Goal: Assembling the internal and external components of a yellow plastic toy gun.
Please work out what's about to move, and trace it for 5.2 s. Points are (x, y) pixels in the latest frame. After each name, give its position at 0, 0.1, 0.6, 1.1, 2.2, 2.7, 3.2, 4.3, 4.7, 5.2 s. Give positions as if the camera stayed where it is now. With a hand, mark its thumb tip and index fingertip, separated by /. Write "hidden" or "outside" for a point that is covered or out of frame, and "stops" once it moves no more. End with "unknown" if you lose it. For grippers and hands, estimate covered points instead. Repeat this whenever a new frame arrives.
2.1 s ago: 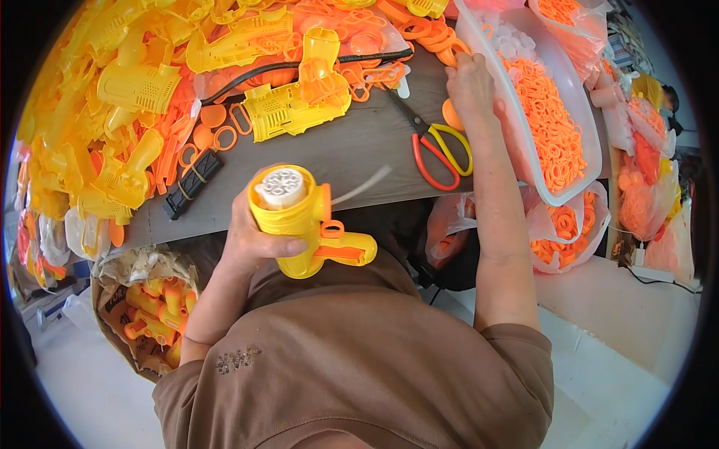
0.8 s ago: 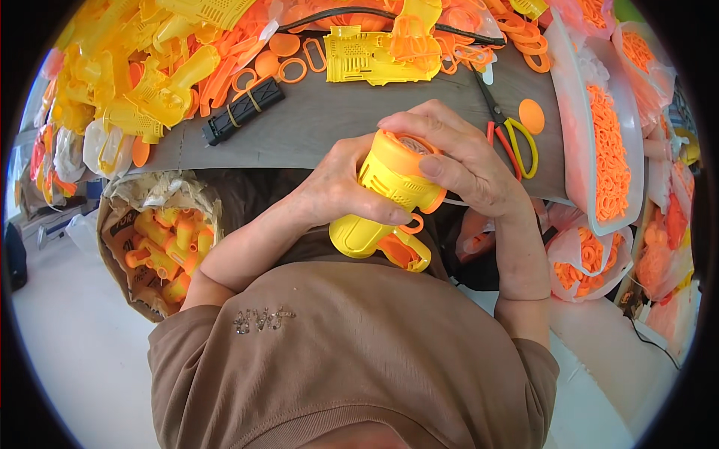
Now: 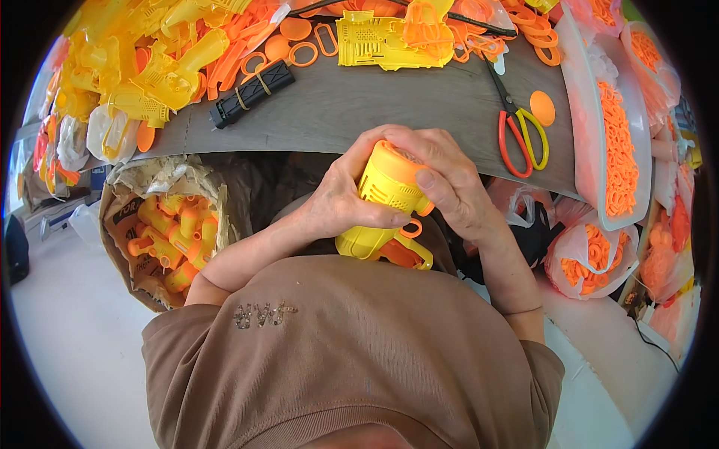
yellow toy bubble gun: (384, 202) (384, 203) (386, 202) (384, 202) (400, 198) (402, 165) (395, 167) (398, 138) (405, 146) (393, 159)
orange nozzle ring: (401, 162) (400, 162) (399, 161) (397, 162) (433, 156) (491, 151) (483, 147) (469, 130) (479, 127) (456, 129)
orange top sight strip: hidden hidden hidden hidden hidden hidden hidden hidden (314, 70) (362, 125)
left hand: (404, 217)/(402, 131) (402, 220)/(404, 137) (402, 220)/(403, 140) (401, 221)/(403, 139) (430, 222)/(428, 121) (380, 185)/(362, 121) (371, 198)/(352, 137) (275, 41)/(267, 26) (300, 76)/(291, 67) (335, 141)/(342, 131)
right hand: (418, 183)/(392, 142) (415, 192)/(403, 144) (423, 178)/(417, 164) (418, 179)/(415, 168) (420, 178)/(413, 133) (498, 165)/(472, 113) (486, 166)/(461, 118) (472, 128)/(457, 101) (482, 129)/(459, 101) (453, 127)/(431, 105)

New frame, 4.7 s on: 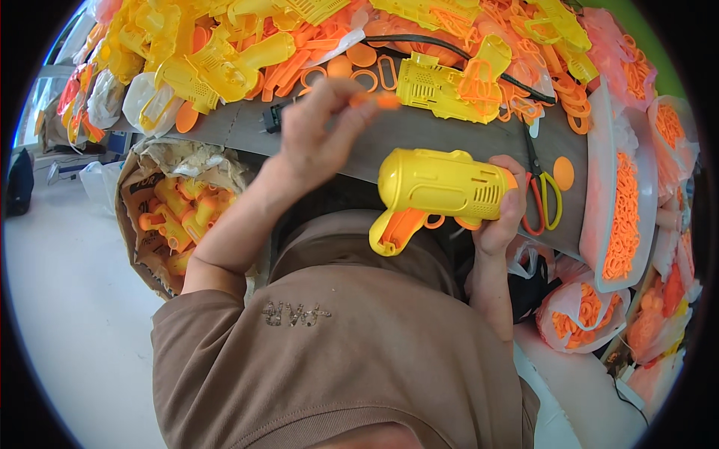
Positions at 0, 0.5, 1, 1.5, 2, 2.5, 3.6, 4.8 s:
yellow toy bubble gun: (440, 190) (428, 200) (430, 201) (453, 222) (457, 225) (463, 217) (432, 203) (422, 180)
orange nozzle ring: (508, 186) (489, 185) (484, 181) (517, 211) (518, 213) (524, 208) (479, 189) (492, 179)
orange top sight strip: (375, 101) (408, 164) (455, 144) (491, 138) (491, 139) (491, 141) hidden (424, 145)
left hand: (366, 105)/(359, 94) (383, 174)/(391, 166) (408, 173)/(407, 168) (470, 154)/(486, 137) (486, 147)/(491, 135) (484, 154)/(482, 147) (422, 229)/(430, 163) (408, 212)/(389, 137)
right hand: (511, 190)/(496, 159) (488, 184)/(471, 157) (482, 179)/(466, 156) (520, 218)/(500, 178) (521, 222)/(503, 182) (524, 210)/(507, 178) (472, 184)/(467, 165) (495, 179)/(478, 155)

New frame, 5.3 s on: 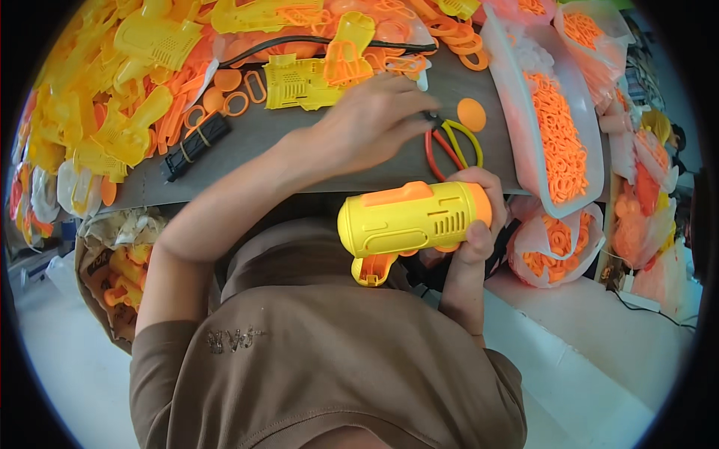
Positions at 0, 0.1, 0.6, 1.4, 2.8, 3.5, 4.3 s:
yellow toy bubble gun: (410, 220) (431, 225) (453, 247) (458, 193) (236, 222) (143, 157) (194, 148)
orange nozzle ring: (481, 208) (502, 220) (517, 249) (525, 225) (281, 181) (104, 119) (164, 87)
orange top sight strip: (399, 194) (423, 197) (452, 221) (481, 163) (209, 203) hidden hidden
round orange end cap: (471, 114) (479, 117) (458, 122) (404, 138) (189, 267) (171, 204) (216, 212)
left hand: (420, 130)/(430, 105) (474, 118)/(483, 100) (502, 189)/(497, 147) (415, 135)/(427, 118) (229, 256)/(260, 176) (126, 176)/(138, 137) (176, 164)/(197, 115)
right hand: (476, 226)/(458, 177) (495, 239)/(482, 186) (511, 268)/(505, 217) (524, 236)/(525, 194) (261, 139)/(262, 150) (259, 106)/(264, 102) (301, 166)/(284, 142)

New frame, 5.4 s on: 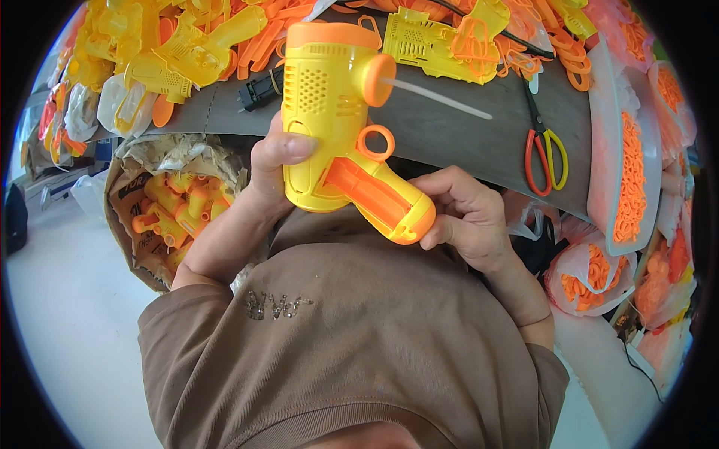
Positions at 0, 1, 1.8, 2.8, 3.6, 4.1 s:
yellow toy bubble gun: (335, 126) (424, 120) (419, 97) (419, 97) (406, 99) (395, 98)
orange nozzle ring: (333, 37) (489, 134) (485, 103) (485, 100) hidden hidden
orange top sight strip: hidden (425, 88) (413, 65) (412, 64) (415, 64) (408, 63)
round orange end cap: hidden (366, 110) (359, 93) (360, 95) stops
small orange grip cap: (427, 224) (367, 186) (367, 173) (371, 174) stops
left hand: (301, 137)/(355, 93) (400, 136)/(392, 79) (392, 111)/(377, 63) stops
right hand: (417, 238)/(408, 188) (460, 152)/(482, 106) (487, 60)/(497, 57) (556, 66)/(553, 55) (451, 89)/(440, 74) (419, 84)/(422, 85)

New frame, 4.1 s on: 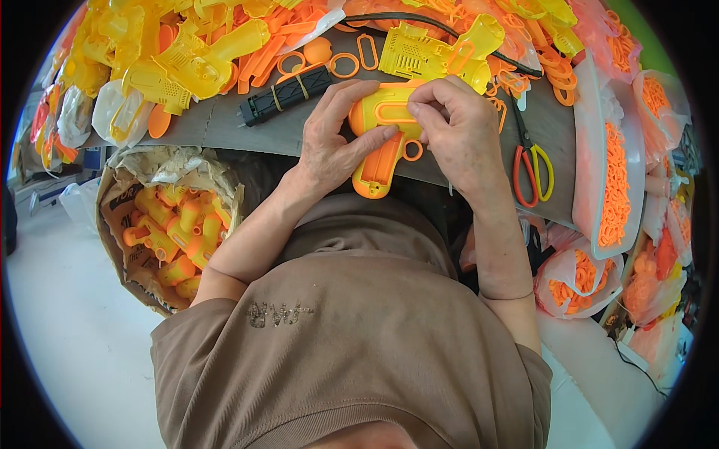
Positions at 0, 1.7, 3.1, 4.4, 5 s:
yellow toy bubble gun: (391, 117) (404, 119) (417, 119) (395, 122) (391, 120)
orange oval trim frame: (401, 112) (386, 116) (405, 115) (402, 116) (398, 118)
yellow BUBBLE label: hidden (523, 106) (438, 179) (404, 117) (401, 118)
left hand: (392, 134)/(375, 88) (366, 112)/(361, 85) (423, 178)/(426, 137) (365, 140)/(381, 118) (363, 137)/(387, 117)
right hand: (415, 104)/(418, 105) (538, 121)/(543, 103) (461, 180)/(461, 168) (422, 129)/(427, 92) (417, 131)/(416, 95)

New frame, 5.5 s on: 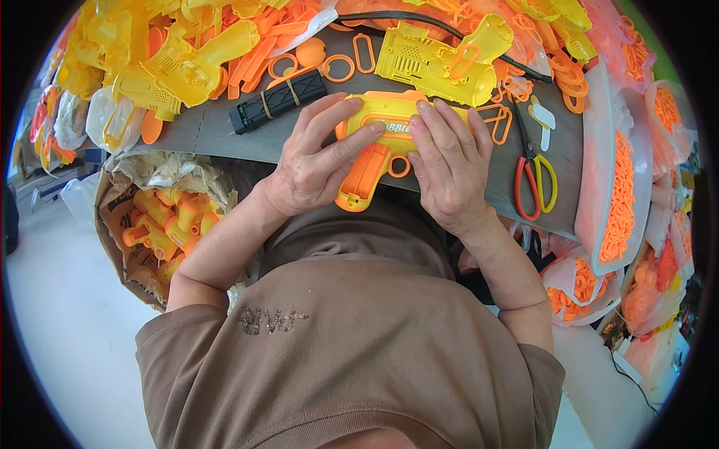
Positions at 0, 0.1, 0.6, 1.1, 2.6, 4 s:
yellow toy bubble gun: (388, 129) (390, 130) (403, 147) (421, 124) (398, 128) (409, 125)
orange nozzle ring: hidden hidden (422, 154) (337, 124) hidden hidden
round orange end cap: (342, 127) (342, 128) (399, 123) (463, 122) hidden (457, 125)
small orange grip cap: (351, 209) (352, 209) (404, 201) (463, 193) (438, 206) (439, 199)
orange oval trim frame: (490, 112) (490, 112) (490, 112) (490, 112) (407, 119) (412, 111)
left hand: (355, 149)/(379, 128) (358, 153)/(379, 128) (385, 163)/(370, 106) (333, 126)/(329, 79) (380, 146)/(400, 114) (370, 137)/(382, 93)
right hand: (416, 157)/(415, 120) (417, 158)/(417, 121) (389, 179)/(422, 109) (366, 147)/(367, 120) (432, 118)/(427, 113) (555, 112)/(554, 115)

